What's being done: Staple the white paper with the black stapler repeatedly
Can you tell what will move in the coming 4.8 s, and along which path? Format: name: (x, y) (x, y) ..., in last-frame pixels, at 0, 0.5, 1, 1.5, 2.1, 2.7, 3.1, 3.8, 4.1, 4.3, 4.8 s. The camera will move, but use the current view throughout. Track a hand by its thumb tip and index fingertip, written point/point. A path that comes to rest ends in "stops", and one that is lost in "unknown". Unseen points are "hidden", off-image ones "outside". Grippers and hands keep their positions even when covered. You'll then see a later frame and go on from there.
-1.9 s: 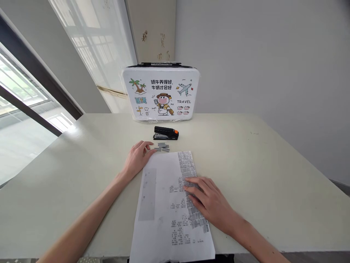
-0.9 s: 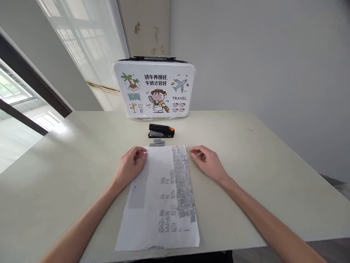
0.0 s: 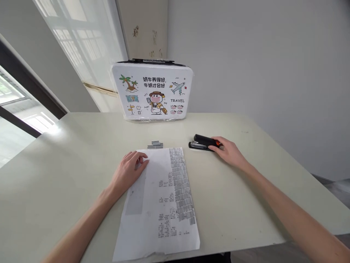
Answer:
black stapler: (206, 143) (218, 163) stops
silver staple strip: (151, 147) (151, 147) (151, 147) (151, 147) (153, 146) (155, 146) (192, 160) (197, 163) (199, 164) (198, 165) hidden
left hand: (147, 161)/(146, 160) (148, 160)/(146, 159) (148, 159)/(147, 158) (205, 165)/(203, 160) (171, 150)/(167, 147) (156, 146)/(154, 147) (192, 161)/(192, 160) (198, 164)/(197, 162) (199, 165)/(198, 163) (196, 166)/(195, 166) (210, 165)/(204, 162)
right hand: (210, 145)/(210, 141) (230, 162)/(223, 159) (227, 144)/(219, 149) (219, 160)/(217, 157) (221, 167)/(218, 161) (221, 168)/(217, 162) (221, 167)/(217, 161) (222, 167)/(217, 161) (222, 167)/(218, 161) (228, 154)/(219, 154) (233, 147)/(220, 152)

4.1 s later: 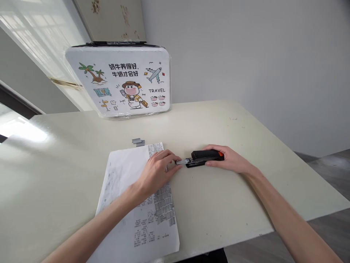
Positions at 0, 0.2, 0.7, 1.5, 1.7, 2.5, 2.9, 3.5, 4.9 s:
white printed paper: (137, 199) (137, 199) (137, 199) (137, 199) (137, 201) (158, 181) (164, 177) stops
black stapler: (206, 158) (204, 158) (204, 159) (203, 161) (203, 173) (216, 187) (216, 190) (208, 195) (226, 184)
left hand: (180, 164)/(180, 161) (176, 166)/(176, 164) (193, 161)/(187, 159) (141, 187)/(143, 179) outside/(159, 226) (162, 222)/(198, 210) (176, 213)/(203, 204) (178, 211)/(203, 203) (183, 212)/(204, 202)
right hand: (205, 163)/(202, 156) (211, 148)/(203, 149) (215, 140)/(203, 146) (202, 163)/(201, 156) (202, 178)/(202, 170) (217, 194)/(213, 184) (215, 177)/(206, 174) (191, 177)/(184, 166) (184, 178)/(179, 162)

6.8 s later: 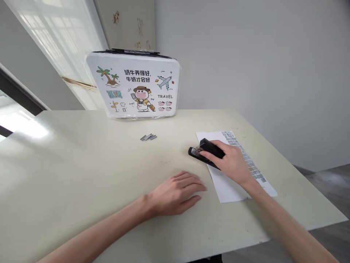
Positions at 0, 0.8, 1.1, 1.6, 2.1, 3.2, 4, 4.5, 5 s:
black stapler: (207, 153) (182, 155) (168, 153) (168, 156) (169, 156) (165, 152) (144, 146) (145, 143) (145, 143)
silver staple strip: hidden hidden hidden hidden (144, 157) hidden (137, 169) (178, 154) (253, 153)
left hand: (199, 198)/(208, 192) (148, 156)/(145, 170) (146, 154)/(145, 164) (135, 149)/(137, 152) (130, 147)/(135, 148) (143, 162)/(149, 153) (134, 154)/(146, 154) (141, 153)/(151, 158) (145, 155)/(152, 158)
right hand: (201, 151)/(205, 151) (181, 155)/(178, 151) (165, 154)/(163, 150) (178, 139)/(174, 142) (166, 158)/(167, 154) (168, 156)/(160, 149) (143, 161)/(143, 155) (179, 156)/(179, 156) (254, 152)/(256, 155)

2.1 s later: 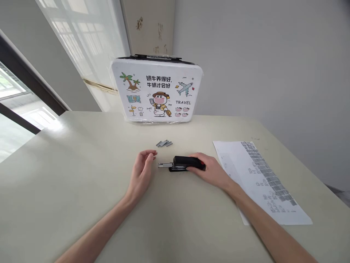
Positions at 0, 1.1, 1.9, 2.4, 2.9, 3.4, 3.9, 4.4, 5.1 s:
black stapler: (187, 164) (185, 161) (162, 152) (164, 149) stops
silver staple strip: (165, 165) hidden (159, 178) (201, 165) (279, 167) (282, 169) stops
left hand: (152, 154)/(155, 154) (165, 171)/(169, 161) (155, 161)/(166, 162) (163, 161)/(173, 167) (166, 163)/(174, 167) (168, 170)/(157, 182) (165, 162)/(171, 161) (169, 163)/(169, 163) (166, 166)/(164, 170)
right hand: (187, 167)/(186, 163) (191, 166)/(185, 160) (165, 171)/(165, 164) (201, 167)/(201, 166) (280, 166)/(281, 169) (186, 190)/(183, 193) (182, 188)/(180, 194) stops

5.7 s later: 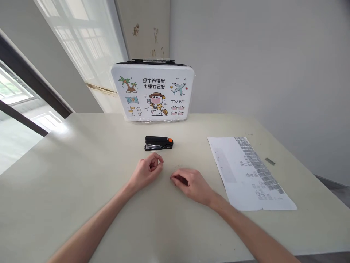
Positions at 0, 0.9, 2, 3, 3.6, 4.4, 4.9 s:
white printed paper: (246, 170) (246, 170) (244, 170) (178, 206) (155, 201) stops
black stapler: (159, 143) (159, 143) (159, 143) (159, 143) (159, 142) (215, 180) (214, 181)
left hand: (160, 165)/(160, 166) (162, 170)/(163, 171) (163, 171)/(164, 171) (169, 170)/(170, 163) (165, 174)/(169, 164) (159, 170)/(164, 161) (159, 170)/(163, 161)
right hand: (175, 179)/(173, 184) (174, 180)/(172, 184) (238, 163)/(235, 152) (177, 193)/(178, 171) (161, 143)/(158, 137) (223, 181)/(218, 177) (226, 164)/(215, 166)

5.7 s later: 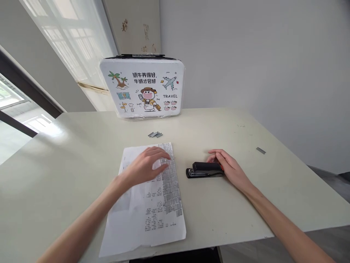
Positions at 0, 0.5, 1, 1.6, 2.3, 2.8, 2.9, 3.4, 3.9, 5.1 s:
silver staple strip: (151, 134) (151, 134) (151, 134) (144, 134) (174, 154) (182, 168) (183, 170) (184, 170) (183, 170) hidden
left hand: (167, 165)/(171, 161) (191, 173)/(188, 171) (155, 139)/(153, 134) (145, 133)/(143, 133) (173, 154)/(173, 156) (180, 167)/(183, 167) (180, 167)/(183, 168) (180, 169)/(183, 168) (179, 168)/(182, 168) (194, 174)/(192, 167)
right hand: (218, 152)/(209, 155) (210, 161)/(207, 167) (212, 158)/(208, 168) (211, 158)/(206, 167) (211, 157)/(206, 167) (212, 157)/(207, 167) (212, 157)/(207, 167) (212, 157)/(207, 167) (212, 157)/(207, 166) (221, 150)/(207, 159)

